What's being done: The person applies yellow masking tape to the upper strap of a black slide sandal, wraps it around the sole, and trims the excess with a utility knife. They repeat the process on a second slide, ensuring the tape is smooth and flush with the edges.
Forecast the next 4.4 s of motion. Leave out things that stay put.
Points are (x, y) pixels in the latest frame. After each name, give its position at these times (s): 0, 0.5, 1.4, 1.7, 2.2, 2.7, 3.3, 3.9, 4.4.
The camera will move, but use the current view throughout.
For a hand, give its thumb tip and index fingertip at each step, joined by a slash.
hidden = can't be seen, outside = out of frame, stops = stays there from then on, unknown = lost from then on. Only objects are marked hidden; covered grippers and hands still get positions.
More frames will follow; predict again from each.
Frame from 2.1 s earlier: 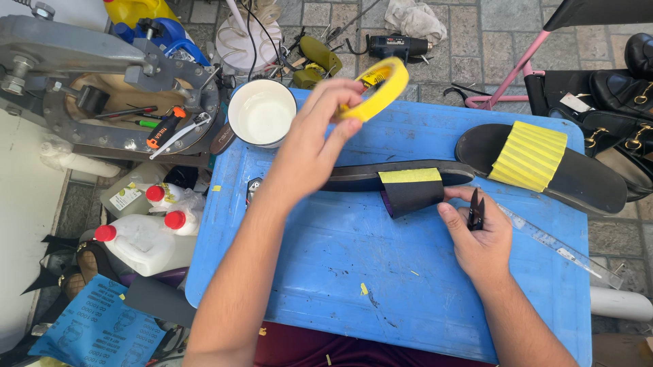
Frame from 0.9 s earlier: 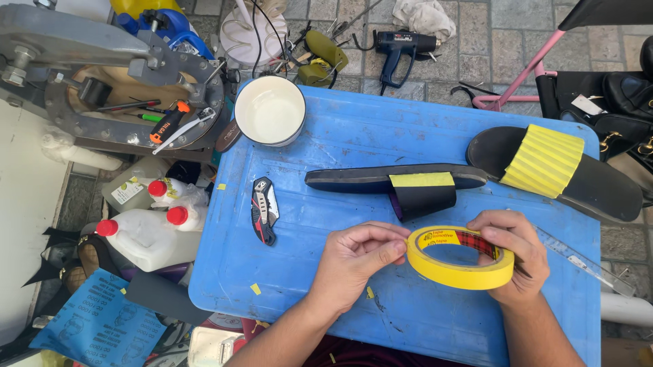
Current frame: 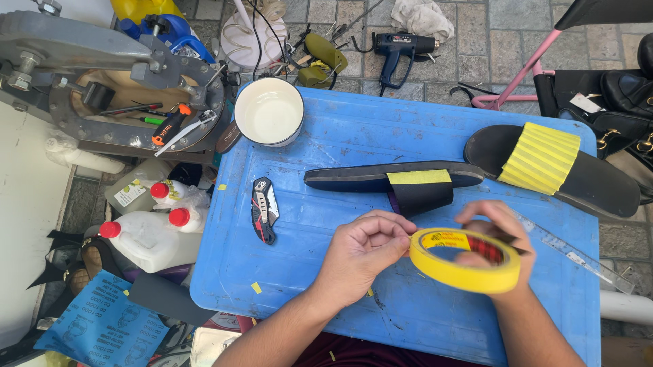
yellow masking tape roll: (464, 260) (496, 218) (504, 218) (504, 225) (506, 227) (508, 227) (506, 229) (508, 227) (500, 221)
black slide sandal with partly taped strap: (396, 178) (396, 178) (398, 189) (398, 189) (399, 189) (398, 190) (397, 191) (404, 192) (407, 191)
black thread snips: (507, 242) (560, 226) (564, 236) (565, 239) (571, 243) (572, 245) (573, 248) (579, 247) hidden
left hand: (403, 241)/(408, 240) (380, 210)/(372, 203) (385, 213)/(376, 210) (384, 213)/(376, 210) (383, 214)/(376, 211) (383, 213)/(376, 210) (414, 217)/(382, 182) (398, 207)/(405, 179) (422, 221)/(445, 186)
right hand: (457, 257)/(483, 207) (502, 227)/(500, 210) (523, 212)/(526, 208) (523, 226)/(529, 216) (527, 227)/(533, 216) (528, 230)/(537, 216) (528, 232)/(538, 215) (531, 233)/(538, 216) (523, 227)/(531, 208)

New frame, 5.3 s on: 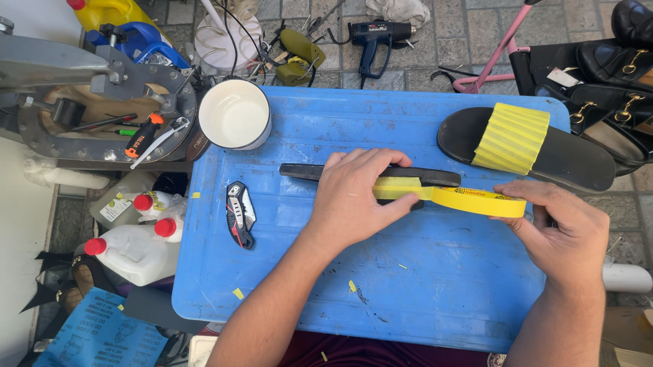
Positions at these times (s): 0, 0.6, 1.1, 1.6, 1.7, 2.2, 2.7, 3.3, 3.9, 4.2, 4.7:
yellow masking tape roll: (479, 201) (474, 195) (481, 191) (482, 189) (482, 188) (482, 187) (479, 187) (480, 180) (436, 122) (293, 235) (294, 241)
black slide sandal with partly taped strap: (380, 176) (383, 179) (380, 181) (379, 184) (379, 184) (379, 184) (379, 184) (379, 184) (373, 175) (364, 179) (363, 188)
black thread snips: hidden hidden (560, 238) (512, 271) (479, 253) (427, 237) (429, 228) (427, 236) (458, 201) (458, 198) (454, 213)
left hand: (416, 200)/(406, 164) (441, 208)/(462, 187) (448, 201)/(463, 185) (444, 199)/(459, 182) (444, 199)/(460, 184) (443, 199)/(459, 182) (442, 197)/(457, 181) (445, 190)/(462, 174) (386, 163)/(403, 147) (306, 276)/(292, 265) (372, 223)/(360, 203)
right hand: (493, 209)/(508, 191) (490, 208)/(507, 190) (510, 215)/(564, 199) (497, 253)/(523, 242) (465, 246)/(460, 228) (433, 234)/(412, 224) (437, 214)/(416, 215) (431, 234)/(416, 234) (408, 198)/(437, 206) (409, 199)/(441, 203) (410, 214)/(437, 215)

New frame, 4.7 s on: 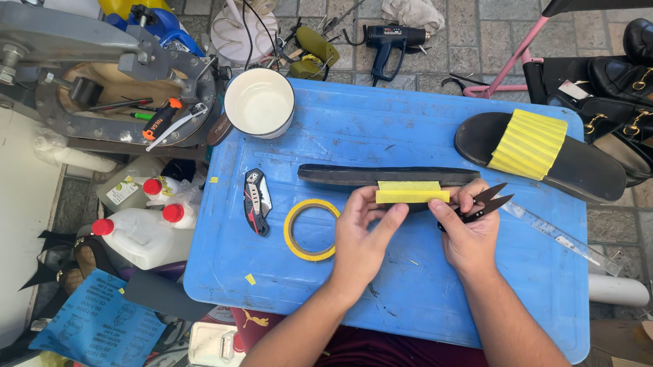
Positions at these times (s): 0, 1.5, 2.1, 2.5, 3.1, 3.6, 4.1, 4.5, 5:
black thread snips: (480, 206) (478, 216) (461, 218) (484, 219) (458, 216) (469, 196) (491, 193) (484, 197) (490, 192)
left hand: (403, 210)/(390, 192) (415, 196)/(384, 194) (421, 203)/(428, 180) (421, 204)/(428, 182) (420, 205)/(427, 182) (418, 203)/(426, 182) (420, 204)/(428, 185) (419, 203)/(423, 185) (418, 203)/(422, 185)
right hand: (435, 206)/(462, 208) (486, 212)/(470, 201) (468, 212)/(455, 199) (466, 212)/(480, 194) (439, 199)/(453, 177) (468, 186)/(445, 184) (458, 184)/(457, 184) (456, 185)/(452, 183) (466, 181)/(454, 181)

